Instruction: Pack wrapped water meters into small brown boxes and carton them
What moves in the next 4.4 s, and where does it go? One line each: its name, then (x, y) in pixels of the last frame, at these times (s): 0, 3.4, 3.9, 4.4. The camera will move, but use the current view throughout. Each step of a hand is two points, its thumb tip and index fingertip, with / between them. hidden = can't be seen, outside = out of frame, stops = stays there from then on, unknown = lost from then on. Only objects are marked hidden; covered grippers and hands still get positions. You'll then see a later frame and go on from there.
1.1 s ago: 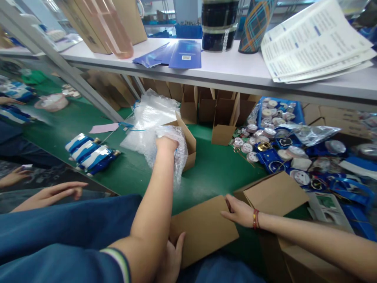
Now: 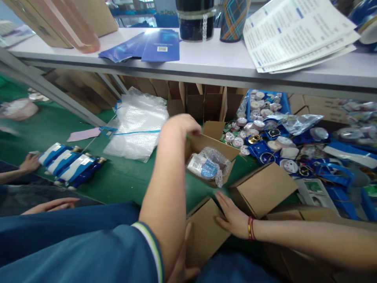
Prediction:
small brown box with wrapped meter: (211, 160) hidden hidden (192, 228)

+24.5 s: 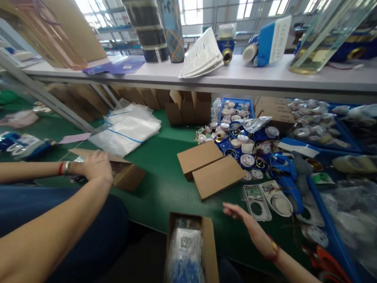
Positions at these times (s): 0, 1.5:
small brown box with wrapped meter: (190, 250) (232, 245)
left hand: (117, 167)/(119, 171) (221, 222)/(222, 206)
right hand: (237, 215)/(223, 208) (259, 248)/(268, 230)

